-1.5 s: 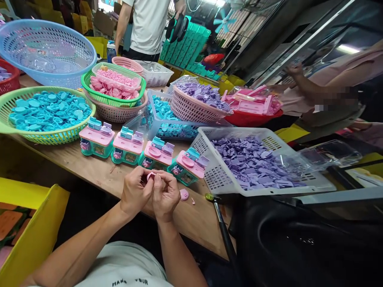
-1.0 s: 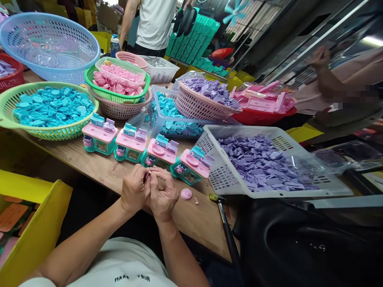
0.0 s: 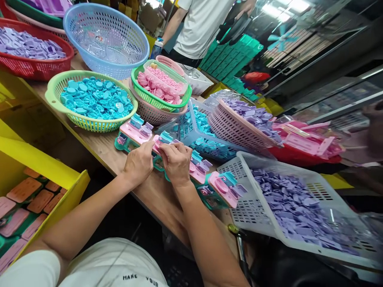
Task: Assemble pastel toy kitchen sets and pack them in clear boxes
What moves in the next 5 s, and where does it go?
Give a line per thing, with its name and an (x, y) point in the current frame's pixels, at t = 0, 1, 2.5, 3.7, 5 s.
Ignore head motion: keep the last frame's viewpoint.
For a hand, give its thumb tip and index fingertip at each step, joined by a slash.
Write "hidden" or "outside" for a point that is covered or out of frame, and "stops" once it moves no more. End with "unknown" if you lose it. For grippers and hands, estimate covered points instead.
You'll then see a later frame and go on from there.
small pink toy plate: hidden hidden (200, 190) (183, 173) hidden
left hand: (147, 154)/(154, 142) (217, 211)/(212, 209) (208, 190)/(199, 189) (185, 181)/(187, 180) (125, 131)/(130, 124)
right hand: (160, 149)/(159, 150) (224, 222)/(217, 221) (213, 190)/(207, 190) (183, 178)/(182, 180) (130, 133)/(128, 135)

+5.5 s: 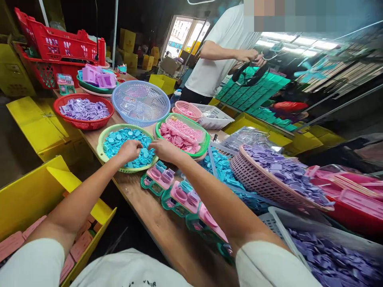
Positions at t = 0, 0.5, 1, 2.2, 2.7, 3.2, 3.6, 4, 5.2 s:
handful of teal plastic pieces: hidden hidden (131, 142) (130, 138) (131, 139) (129, 137) (126, 137) (127, 139) (158, 150)
few teal plastic pieces: hidden hidden hidden hidden hidden hidden (152, 138) hidden (213, 148)
left hand: (140, 152)/(142, 152) (139, 135)/(141, 138) (127, 134)/(135, 136) (141, 134)/(136, 139) (135, 133)/(132, 134) (132, 132)/(130, 134) (127, 130)/(127, 130) (130, 132)/(128, 132) (167, 152)/(167, 148)
right hand: (155, 153)/(148, 153) (141, 140)/(140, 140) (139, 137)/(136, 136) (140, 132)/(138, 132) (149, 154)/(147, 155) (147, 158)/(148, 157) (149, 129)/(147, 139) (144, 156)/(145, 156) (208, 150)/(203, 148)

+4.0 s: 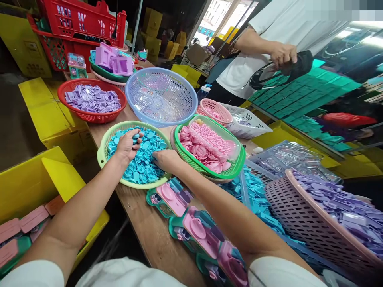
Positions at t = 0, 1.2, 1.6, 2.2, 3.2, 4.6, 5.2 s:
handful of teal plastic pieces: (136, 140) (177, 164) hidden hidden outside hidden hidden
few teal plastic pieces: hidden (283, 190) outside hidden outside outside outside
left hand: (141, 130)/(139, 131) (191, 171)/(190, 162) outside outside outside outside outside
right hand: (154, 161)/(155, 161) (274, 192)/(260, 184) outside outside outside outside outside

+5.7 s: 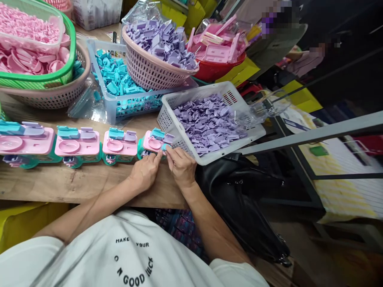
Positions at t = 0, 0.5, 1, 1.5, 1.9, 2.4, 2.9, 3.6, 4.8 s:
handful of teal plastic pieces: hidden (164, 176) (130, 177) (119, 178) (117, 180) (118, 177) (121, 176) (126, 180) (115, 178)
left hand: (152, 166)/(161, 152) (168, 187)/(167, 172) (133, 183)/(132, 177) (126, 180)/(124, 177) (120, 165)/(128, 171) (116, 165)/(127, 166) (119, 165)/(132, 163) (122, 166)/(132, 166) (114, 167)/(120, 169)
right hand: (167, 151)/(164, 147) (181, 166)/(169, 158) (134, 175)/(130, 166) (131, 156)/(127, 150) (127, 149)/(125, 151) (130, 148)/(127, 151) (130, 149)/(127, 151) (127, 187)/(123, 183) (129, 147)/(131, 145)

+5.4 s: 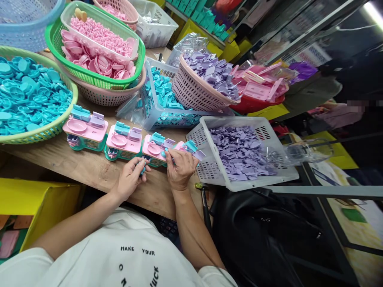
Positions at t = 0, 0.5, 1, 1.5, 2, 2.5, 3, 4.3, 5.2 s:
pink and teal toy kitchen: (124, 142) (124, 142) (124, 142) (124, 142) (124, 142) (124, 142) (124, 142) (128, 150) (133, 151)
pink and teal toy kitchen: (157, 150) (163, 149) (169, 150) stops
handful of teal plastic pieces: (144, 169) (147, 170) (151, 171) (130, 172) (122, 174) (118, 170) (116, 176) (103, 170) (131, 184)
left hand: (147, 161)/(149, 164) (155, 161)/(157, 152) (158, 160)/(158, 172) (140, 161)/(141, 164) (131, 161)/(136, 159) (117, 156)/(129, 157) (116, 159)/(125, 160) (108, 160)/(109, 156) (148, 173)/(140, 177)
right hand: (166, 153)/(165, 151) (168, 154)/(167, 154) (158, 167)/(154, 159) (140, 162)/(137, 162) (139, 146)/(133, 136) (134, 149)/(132, 144) (130, 144)/(125, 142) (135, 146)/(131, 148) (146, 178)/(139, 172)

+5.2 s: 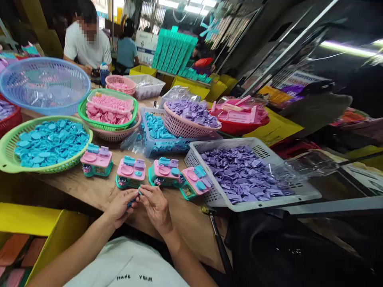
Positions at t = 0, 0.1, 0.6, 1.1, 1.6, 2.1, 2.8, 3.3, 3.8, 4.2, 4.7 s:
handful of teal plastic pieces: (131, 203) (131, 204) (117, 186) (117, 192) (117, 198) (107, 195) (95, 192) (97, 184) (99, 175) hidden hidden
left hand: (144, 193)/(139, 198) (143, 192)/(139, 199) (127, 182)/(127, 176) (131, 180)/(136, 173) (109, 180)/(123, 178) unknown
right hand: (144, 198)/(137, 193) (146, 196)/(139, 189) (142, 175)/(141, 173) (138, 177)/(135, 176) (132, 185)/(130, 176) (102, 163)/(105, 166) (104, 163)/(101, 167) (96, 184)/(94, 184) (101, 175)/(99, 174) (104, 160)/(108, 163) (103, 154)/(104, 155)

